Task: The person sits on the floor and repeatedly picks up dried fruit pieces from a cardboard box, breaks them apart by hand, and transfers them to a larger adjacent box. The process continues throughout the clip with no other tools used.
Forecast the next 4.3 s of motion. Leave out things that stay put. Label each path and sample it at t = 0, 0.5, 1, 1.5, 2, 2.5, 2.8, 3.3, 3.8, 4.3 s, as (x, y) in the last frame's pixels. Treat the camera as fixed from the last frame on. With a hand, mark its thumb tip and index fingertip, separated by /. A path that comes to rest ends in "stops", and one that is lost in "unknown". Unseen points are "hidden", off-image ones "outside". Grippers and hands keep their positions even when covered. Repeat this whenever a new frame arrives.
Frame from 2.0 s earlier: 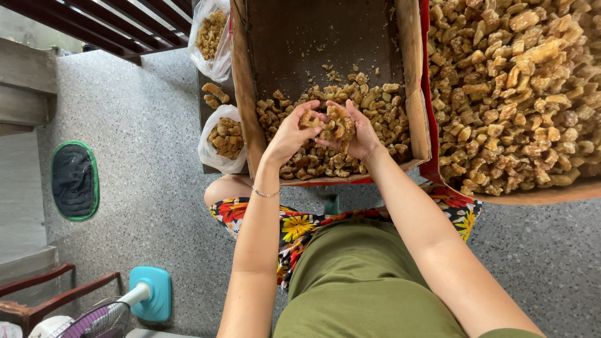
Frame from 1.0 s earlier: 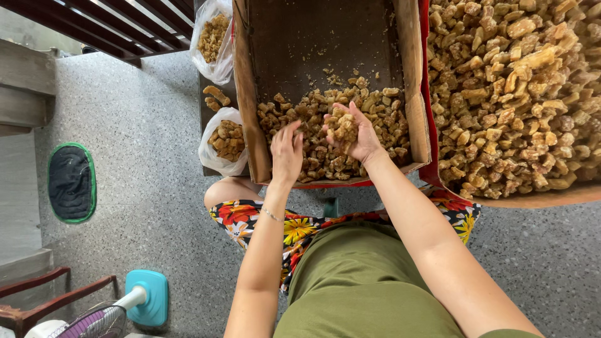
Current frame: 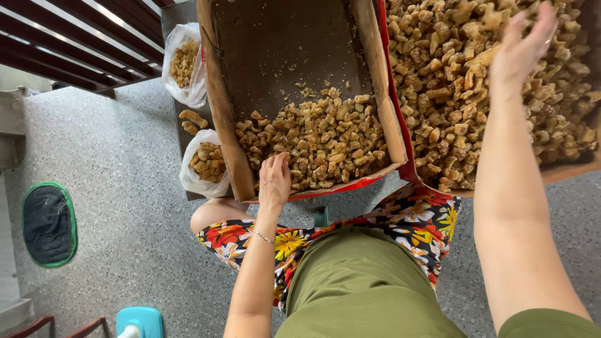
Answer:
handful of dried fruit pieces: hidden hidden hidden hidden (307, 148) (313, 148) (312, 150) (315, 145) (333, 127) (330, 125)
left hand: (285, 162)/(286, 153) (285, 159)/(286, 149) (249, 122)/(242, 109) (273, 124)/(263, 125) (299, 143)/(302, 128) (293, 141)/(293, 124) (302, 125)/(305, 114) (304, 146)/(301, 131) (282, 137)/(277, 122) (296, 154)/(292, 146)
right hand: (504, 22)/(545, 1) (447, 44)/(470, 26) (446, 60)/(473, 33) (375, 97)/(380, 83) (321, 122)/(303, 128) (327, 119)/(305, 128) (324, 119)/(300, 130) (320, 123)/(306, 131) (338, 110)/(332, 108) (338, 110)/(329, 106)

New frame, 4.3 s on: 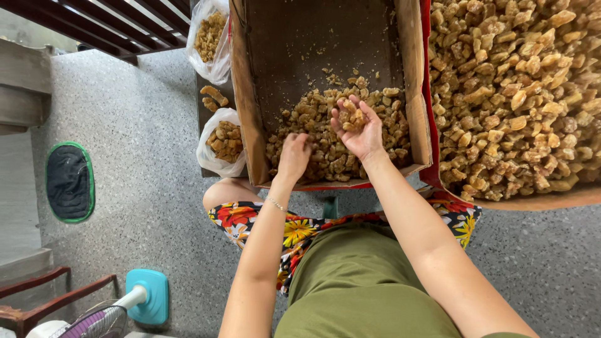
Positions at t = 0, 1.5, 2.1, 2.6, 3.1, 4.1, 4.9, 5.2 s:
handful of dried fruit pieces: (351, 116) (352, 119) (346, 126) (348, 120) (352, 120) (344, 125) (470, 59) hidden
left hand: (312, 141)/(309, 133) (312, 152)/(309, 139) (329, 120)/(340, 107) (311, 120)/(316, 107) (312, 147)/(320, 135) (305, 146)/(310, 133) (298, 154)/(296, 140) (297, 153)/(294, 136)
right hand: (362, 101)/(352, 96) (368, 103)/(353, 99) (358, 103)/(336, 102) (366, 101)/(349, 99) (368, 103)/(352, 99) (357, 104)/(337, 101) (506, 27)/(480, 28) (540, 32)/(557, 15)

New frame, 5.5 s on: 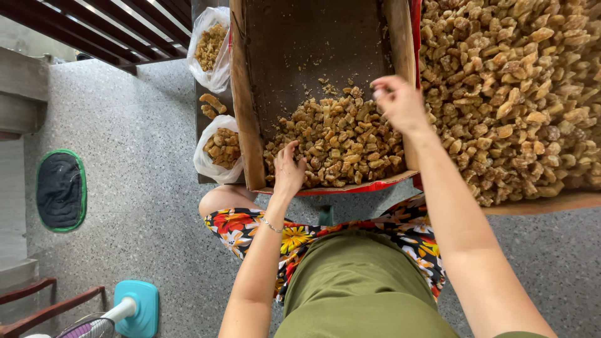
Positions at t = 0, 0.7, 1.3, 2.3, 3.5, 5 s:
handful of dried fruit pieces: hidden hidden (317, 132) (328, 133) (341, 126) (341, 127)
left hand: (303, 160)/(294, 141) (329, 135)/(322, 115) (300, 129)/(299, 122) (318, 122)/(322, 102) (309, 162)/(307, 147) (299, 148)/(291, 140)
right hand: (377, 95)/(376, 86) (344, 129)/(341, 115) (341, 113)/(320, 107) (348, 106)/(318, 112) (366, 102)/(337, 103) (356, 104)/(336, 106)

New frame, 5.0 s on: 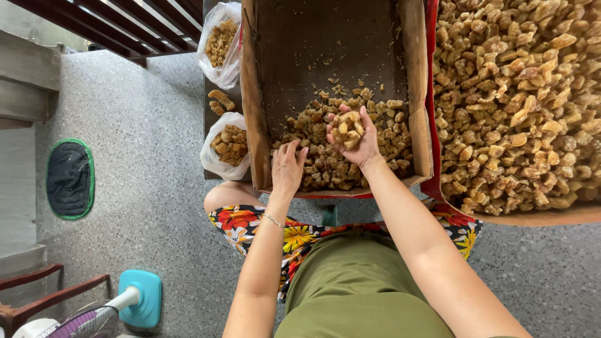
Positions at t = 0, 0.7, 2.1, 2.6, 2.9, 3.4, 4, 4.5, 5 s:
handful of dried fruit pieces: (347, 129) (560, 71) hidden hidden hidden hidden hidden hidden hidden
handful of dried fruit pieces: hidden hidden (335, 138) (333, 142) (330, 144) (329, 141) (337, 138) (345, 132) (357, 126)
left hand: (305, 149)/(297, 140) (358, 155)/(351, 128) (322, 122)/(326, 131) (321, 134)/(317, 121) (319, 135)/(317, 124) (304, 132)/(315, 127) (312, 133)/(320, 127) (318, 132)/(315, 114) (323, 164)/(325, 145)
right hand: (364, 106)/(344, 107) outside/(593, 32) (352, 112)/(324, 120) (335, 125)/(324, 127) (328, 132)/(322, 131) (332, 128)/(323, 128) (341, 117)/(333, 125) (358, 117)/(339, 108) (369, 110)/(355, 106)

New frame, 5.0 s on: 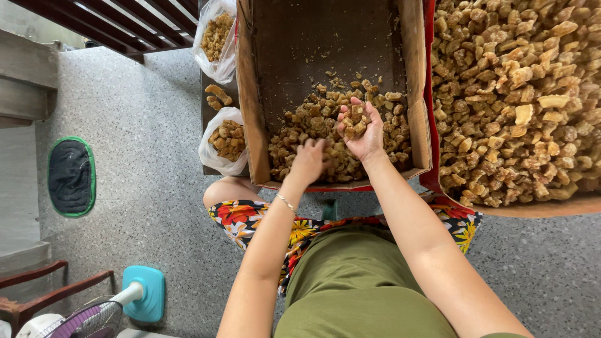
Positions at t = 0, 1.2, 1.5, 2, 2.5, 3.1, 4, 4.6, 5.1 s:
handful of dried fruit pieces: (355, 121) (344, 125) (346, 123) (344, 123) (349, 125) (525, 78) hidden hidden hidden
handful of dried fruit pieces: hidden hidden hidden hidden hidden hidden (314, 135) (342, 128) (342, 121)
left hand: (322, 160)/(324, 140) (331, 104)/(338, 106) (325, 111)/(330, 93) (302, 149)/(298, 134) (319, 174)/(299, 147) (318, 174)/(297, 147) (317, 148)/(315, 129) (328, 139)/(348, 113) (346, 139)/(339, 122)
right hand: (367, 104)/(353, 100) (365, 100)/(334, 103) (358, 103)/(336, 103) (357, 102)/(337, 104) (361, 103)/(344, 107) (578, 65)/(539, 58) (345, 108)/(335, 109) (355, 105)/(329, 103) (356, 107)/(337, 102)

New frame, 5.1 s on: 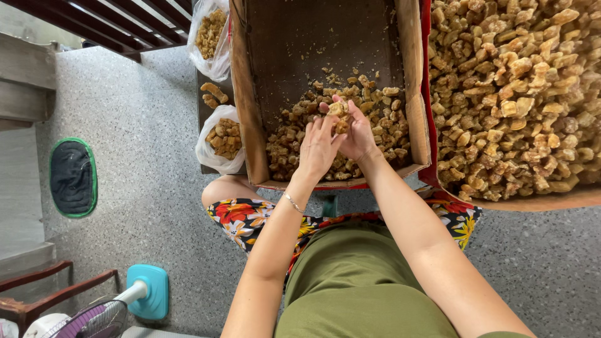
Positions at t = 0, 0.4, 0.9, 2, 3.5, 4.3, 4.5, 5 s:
handful of dried fruit pieces: (339, 116) (341, 124) (342, 118) (341, 124) (341, 121) (344, 117) (348, 114) (532, 65)
left hand: (343, 135)/(335, 118) (313, 121)/(321, 113) (326, 133)/(334, 110) (329, 123)/(333, 122) (323, 110)/(321, 94) (330, 115)/(325, 96) (312, 120)/(308, 106) (329, 154)/(301, 119)
right hand: (352, 103)/(333, 98) (349, 102)/(339, 109) (363, 99)/(334, 96) (360, 97)/(334, 97) (353, 102)/(332, 99) (361, 99)/(341, 94) (359, 98)/(345, 92) (563, 41)/(550, 42)

